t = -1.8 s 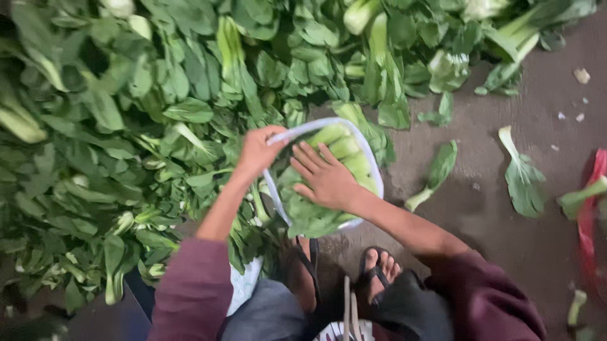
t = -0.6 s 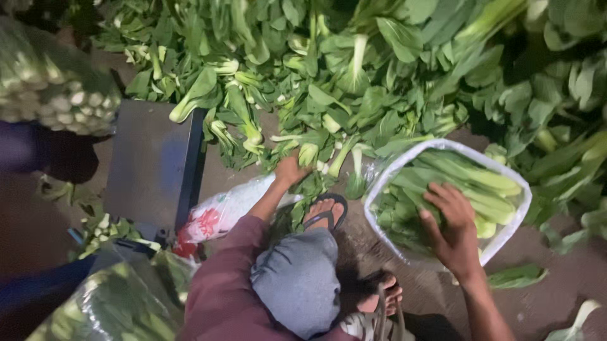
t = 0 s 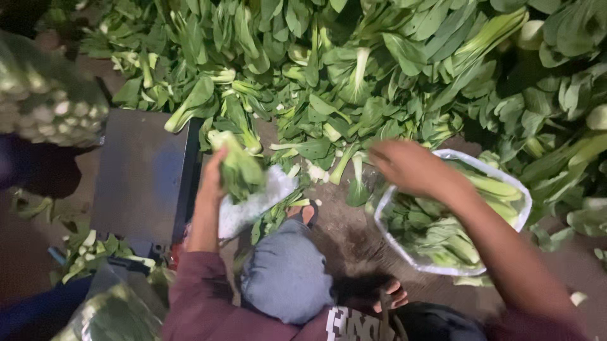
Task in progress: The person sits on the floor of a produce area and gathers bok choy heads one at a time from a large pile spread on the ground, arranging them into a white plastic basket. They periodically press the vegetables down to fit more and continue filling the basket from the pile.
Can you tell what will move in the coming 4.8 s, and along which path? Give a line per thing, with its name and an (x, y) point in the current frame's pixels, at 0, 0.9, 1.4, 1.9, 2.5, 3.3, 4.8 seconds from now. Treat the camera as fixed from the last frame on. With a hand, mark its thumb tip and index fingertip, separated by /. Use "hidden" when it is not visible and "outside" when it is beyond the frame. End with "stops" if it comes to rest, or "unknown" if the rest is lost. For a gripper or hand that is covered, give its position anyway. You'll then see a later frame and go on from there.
bunch of bok choy: (237, 165) (286, 148) (284, 161) (263, 172) (274, 167) (285, 186) (287, 171)
left hand: (228, 148)/(237, 142) (288, 156)/(288, 139) (280, 158)/(280, 126) (266, 171)/(268, 150) (267, 189)/(277, 147) (287, 190)/(289, 171) (291, 180)/(292, 153)
right hand: (379, 163)/(377, 161) (351, 153)/(367, 146) (326, 150)/(338, 134) (297, 135)/(293, 121) (274, 188)/(282, 146) (300, 146)/(296, 140) (343, 148)/(357, 138)

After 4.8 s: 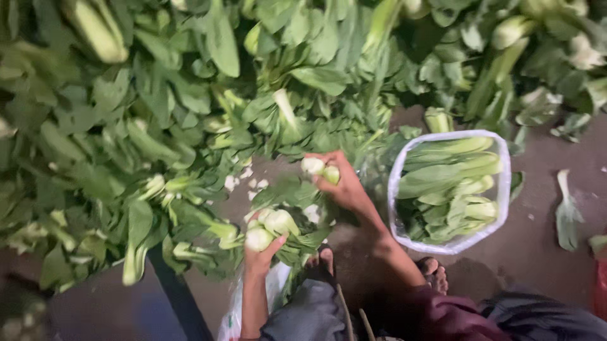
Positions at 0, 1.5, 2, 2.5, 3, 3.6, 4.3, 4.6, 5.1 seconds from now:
bunch of bok choy: (275, 232) (424, 193) (426, 230) (412, 216) (433, 225) (437, 229) stops
bunch of bok choy: hidden hidden hidden hidden hidden hidden (283, 184) (269, 220) (256, 186)
left hand: (284, 237)/(266, 210) (289, 149)/(289, 148) (380, 249)/(382, 248) (376, 247)/(374, 247) (395, 176)/(384, 181) (280, 101)/(274, 99) (292, 178)/(291, 165) (279, 223)/(270, 212) (268, 170)/(266, 176)
right hand: (312, 179)/(317, 162) (373, 211)/(374, 148) (429, 268)/(395, 195) (400, 246)/(379, 184) (404, 244)/(396, 207) (339, 104)/(315, 30) (298, 199)/(315, 168) (324, 209)/(318, 191) (305, 182)/(312, 161)

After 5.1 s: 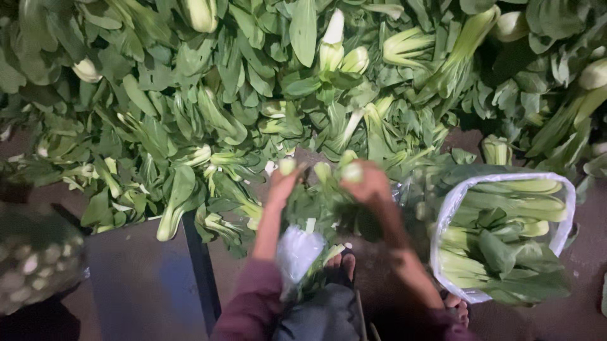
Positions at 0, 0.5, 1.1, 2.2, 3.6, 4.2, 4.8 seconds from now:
white plastic bag basket: (501, 237) (501, 237) (501, 237) (501, 237) (501, 237) (501, 237) (468, 248)
bunch of bok choy: (290, 176) (290, 195) (318, 193) (322, 216) (318, 205) (366, 200) (495, 199)
left hand: (305, 163)/(301, 169) (295, 191)/(292, 178) (332, 210)/(310, 167) (335, 230)/(321, 199) (326, 230)/(319, 198) (368, 256)/(352, 192) (450, 181)/(454, 189)
right hand: (338, 183)/(350, 164) (364, 127)/(380, 106) (337, 221)/(339, 175) (330, 206)/(332, 191) (331, 202)/(337, 172) (343, 252)/(388, 166) (476, 219)/(504, 174)

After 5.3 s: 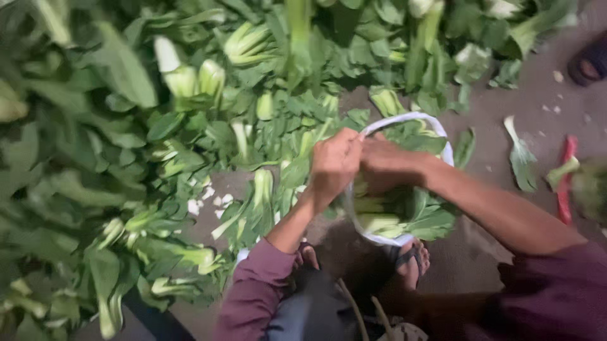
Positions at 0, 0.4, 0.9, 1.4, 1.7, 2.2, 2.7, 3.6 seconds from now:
bunch of bok choy: (403, 147) (384, 159) stops
bunch of bok choy: hidden (272, 179) (219, 201) (236, 177) (248, 230) (225, 218) (225, 230) (246, 250)
bok choy head: (211, 81) (211, 81) (211, 81) (236, 119) (260, 168) (296, 158) hidden hidden
left hand: (362, 138)/(362, 143) (281, 173)/(255, 171) (232, 190)/(222, 184) (243, 169)/(237, 164) (258, 219)/(252, 213) (224, 199)/(222, 193) (225, 226)/(207, 215) (241, 257)/(234, 225)
right hand: (372, 182)/(353, 166) (384, 212)/(370, 161) (236, 129)/(248, 119) (249, 162)/(250, 155) (281, 167)/(295, 145) (311, 146)/(306, 123) (285, 189)/(280, 184) (287, 185)/(285, 177)

